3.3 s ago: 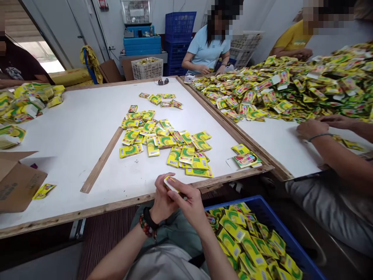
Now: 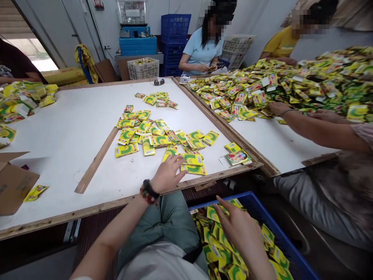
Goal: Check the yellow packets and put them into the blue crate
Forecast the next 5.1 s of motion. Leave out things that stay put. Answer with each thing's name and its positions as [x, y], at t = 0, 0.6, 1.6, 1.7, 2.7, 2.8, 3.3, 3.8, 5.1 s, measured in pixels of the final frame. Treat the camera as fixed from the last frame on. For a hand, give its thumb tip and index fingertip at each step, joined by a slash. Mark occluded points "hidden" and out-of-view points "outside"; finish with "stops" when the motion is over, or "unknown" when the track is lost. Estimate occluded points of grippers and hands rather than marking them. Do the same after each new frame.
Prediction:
yellow packet: [191, 159] [169, 174] [174, 191] [172, 188] hidden hidden hidden hidden hidden
yellow packet: [194, 169] [194, 169] [194, 169] [194, 169] [176, 179] [174, 178] [173, 182] [170, 180] hidden
yellow packet: [170, 153] [170, 153] [170, 153] [170, 153] [170, 153] [170, 153] [170, 153] [170, 153] [173, 185]
left hand: [188, 174]/[189, 164] [176, 179]/[163, 159] [181, 195]/[173, 179] [179, 194]/[172, 180] [184, 187]/[180, 173] [181, 186]/[172, 165] [178, 188]/[169, 172] [177, 185]/[172, 176] [179, 188]/[171, 178]
right hand: [210, 201]/[208, 194] [173, 187]/[173, 169] [172, 185]/[169, 177] [169, 189]/[165, 178] [186, 178]/[178, 175] [183, 174]/[177, 175] [174, 180]/[169, 171] [167, 179]/[162, 171] [175, 173]/[169, 175]

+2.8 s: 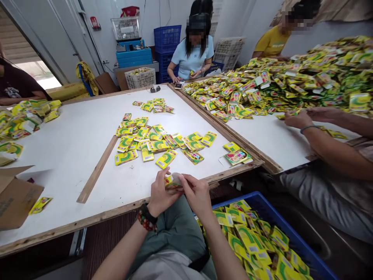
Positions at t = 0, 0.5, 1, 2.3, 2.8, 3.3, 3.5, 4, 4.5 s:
yellow packet: [166, 159] [166, 159] [166, 159] [171, 188] [170, 188] [194, 201] hidden hidden hidden
yellow packet: [147, 152] [147, 152] [147, 152] [147, 152] [147, 152] [147, 152] [143, 151] [154, 185] [164, 185]
left hand: [181, 188]/[170, 168] [177, 191]/[168, 176] [177, 188]/[171, 179] [178, 191]/[170, 182] [178, 193]/[171, 179] [173, 182]/[169, 170] [155, 154]/[145, 142] [160, 189]/[161, 182] [172, 192]/[156, 175]
right hand: [180, 177]/[175, 178] [171, 183]/[167, 174] [165, 182]/[160, 175] [172, 176]/[167, 178] [168, 180]/[166, 173] [192, 192]/[187, 184] [202, 199]/[203, 186] [161, 180]/[158, 172] [170, 176]/[164, 173]

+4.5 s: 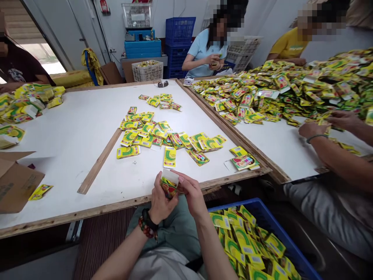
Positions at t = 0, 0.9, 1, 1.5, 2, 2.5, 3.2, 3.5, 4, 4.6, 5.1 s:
yellow packet: [169, 185] [169, 190] [164, 185] [224, 230] hidden hidden hidden hidden hidden hidden hidden
yellow packet: [170, 158] [170, 158] [170, 158] [170, 157] [172, 186] [173, 194] [169, 185] [169, 186] [203, 211] hidden hidden
yellow packet: [128, 151] [128, 151] [128, 151] [128, 151] [128, 151] [128, 151] [128, 151] [128, 151] [128, 151] [169, 178] [174, 188]
left hand: [176, 192]/[160, 173] [178, 195]/[171, 178] [176, 193]/[171, 181] [170, 175]/[177, 168] [172, 169]/[177, 173] [177, 196]/[170, 177] unknown
right hand: [177, 176]/[169, 172] [170, 184]/[165, 176] [166, 189]/[160, 178] [214, 206]/[216, 198] [176, 187]/[173, 174] [173, 182]/[167, 184] [166, 187]/[163, 176] [169, 181]/[165, 172] [205, 198]/[200, 189] [179, 183]/[176, 175] [176, 181]/[173, 183]

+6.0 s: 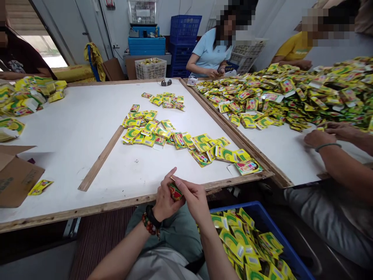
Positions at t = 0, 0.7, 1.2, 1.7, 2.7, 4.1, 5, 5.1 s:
yellow packet with red picture: [248, 167] [248, 167] [249, 163] [167, 159] stops
yellow packet: hidden hidden hidden [191, 178] [176, 184] [174, 187] hidden hidden
yellow packet: hidden hidden hidden [142, 180] [142, 180] [142, 180] [135, 186] [140, 183]
left hand: [183, 195]/[174, 178] [186, 200]/[180, 179] [182, 189]/[183, 183] [187, 190]/[177, 170] [182, 189]/[172, 172] [173, 192]/[174, 177] [131, 172]/[129, 167] [135, 172]/[131, 164]
right hand: [176, 180]/[169, 179] [183, 197]/[174, 187] [222, 162]/[233, 149] [187, 170]/[185, 164] [181, 179]/[178, 183] [182, 195]/[178, 180] [139, 195]/[136, 176] [146, 187]/[143, 177]

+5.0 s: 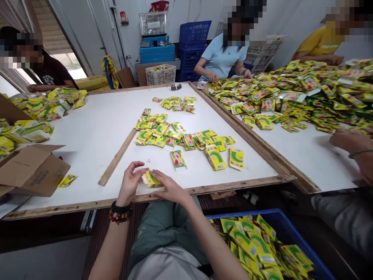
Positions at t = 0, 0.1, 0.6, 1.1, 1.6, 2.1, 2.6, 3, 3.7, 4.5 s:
yellow packet with red picture: [178, 159] [178, 159] [178, 159] [178, 159] [178, 159] [178, 159] [180, 159] [188, 173] [184, 187] hidden
yellow packet: [152, 179] [157, 175] [183, 184] [183, 184] [183, 186] [192, 187] hidden hidden hidden hidden
left hand: [145, 169]/[143, 165] [150, 169]/[146, 162] [188, 192]/[176, 175] [189, 193]/[181, 181] [187, 192]/[180, 182] [190, 194]/[186, 180] [173, 168]/[189, 160] [187, 180]/[189, 161] [195, 200]/[189, 177] [194, 195]/[190, 176]
right hand: [152, 192]/[149, 174] [159, 184]/[156, 176] [191, 182]/[179, 179] [180, 188]/[177, 179] [180, 184]/[176, 176] [183, 184]/[177, 175] [232, 216]/[230, 205] [204, 196]/[197, 186] [186, 188]/[182, 177] [228, 195]/[229, 189]

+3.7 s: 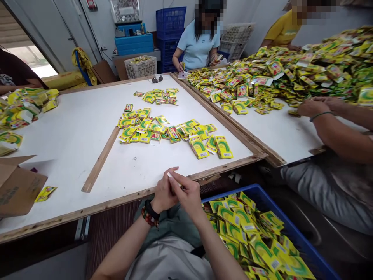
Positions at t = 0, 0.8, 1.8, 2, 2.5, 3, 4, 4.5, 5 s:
yellow packet: [199, 148] [199, 148] [173, 178] [175, 179] [174, 179] [172, 178] hidden hidden hidden
yellow packet: [223, 148] [223, 148] [223, 148] [223, 148] [223, 148] [223, 148] [170, 172] [172, 179] [171, 176]
left hand: [182, 190]/[174, 170] [179, 186]/[175, 168] [180, 181]/[168, 171] [181, 184]/[172, 172] [181, 183]/[172, 168] [179, 183]/[173, 173] [180, 178]/[165, 159] [182, 183]/[170, 166] [181, 183]/[175, 168]
right hand: [171, 181]/[167, 171] [211, 180]/[212, 174] [176, 172]/[171, 166] [175, 178]/[171, 165] [167, 172]/[164, 164] [166, 181]/[161, 168] [175, 182]/[166, 169] [170, 175]/[166, 166] [170, 180]/[164, 169]

